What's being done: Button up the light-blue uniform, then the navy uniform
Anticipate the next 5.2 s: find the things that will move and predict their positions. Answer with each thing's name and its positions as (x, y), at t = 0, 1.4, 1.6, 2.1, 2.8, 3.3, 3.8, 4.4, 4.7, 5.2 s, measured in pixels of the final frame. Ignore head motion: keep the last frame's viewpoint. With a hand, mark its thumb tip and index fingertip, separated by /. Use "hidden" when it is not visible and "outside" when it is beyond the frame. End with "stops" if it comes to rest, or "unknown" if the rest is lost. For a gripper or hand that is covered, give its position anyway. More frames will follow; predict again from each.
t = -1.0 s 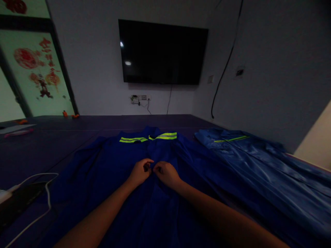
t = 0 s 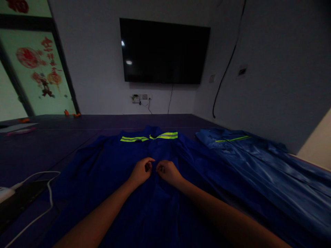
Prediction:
left hand: (150, 170)/(156, 162) (151, 169)/(157, 164) (151, 168)/(156, 164) (150, 169)/(156, 165) (150, 169)/(156, 165) (150, 169)/(156, 166) (150, 169)/(156, 167) (151, 170)/(155, 170) stops

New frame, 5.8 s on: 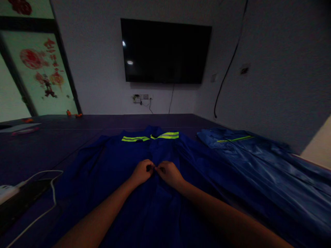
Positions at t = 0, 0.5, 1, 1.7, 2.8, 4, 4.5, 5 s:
right hand: (156, 169)/(158, 173) (156, 169)/(158, 174) (156, 170)/(157, 174) (156, 171)/(157, 174) (156, 171)/(154, 170) stops

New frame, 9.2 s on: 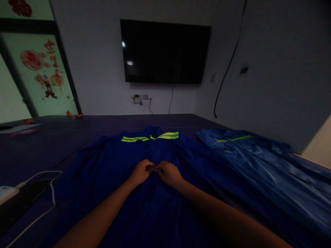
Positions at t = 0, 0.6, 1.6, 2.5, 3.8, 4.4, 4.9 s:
navy uniform jacket with neon stripes: (155, 184) (154, 186) (155, 188) (155, 193) (154, 189) stops
left hand: (154, 169)/(157, 168) (155, 166)/(154, 167) (154, 197)/(153, 197) (157, 201)/(156, 202) (154, 198)/(154, 199) (152, 197)/(154, 200) (151, 200)/(155, 202)
right hand: (157, 170)/(154, 171) (157, 163)/(160, 174) (156, 188)/(170, 197) (168, 202)/(172, 203) (166, 197)/(162, 199) (158, 204)/(159, 197) (158, 205)/(161, 203)

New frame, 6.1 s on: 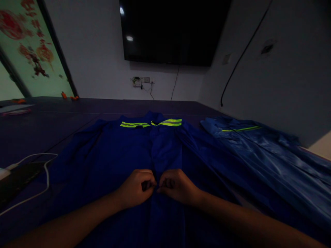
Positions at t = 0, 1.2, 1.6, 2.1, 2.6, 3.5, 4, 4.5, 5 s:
left hand: (150, 189)/(154, 191) (153, 188)/(148, 191) (151, 190)/(157, 185) (151, 189)/(157, 189) (150, 191)/(155, 193) (150, 192)/(152, 193) stops

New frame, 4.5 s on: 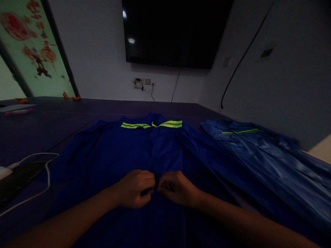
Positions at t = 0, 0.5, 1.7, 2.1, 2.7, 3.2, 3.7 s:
left hand: (150, 192)/(149, 194) (149, 192)/(150, 194) (150, 191)/(153, 191) (150, 191)/(154, 189) (149, 190)/(159, 185) (148, 189)/(168, 173) (149, 190)/(168, 177)

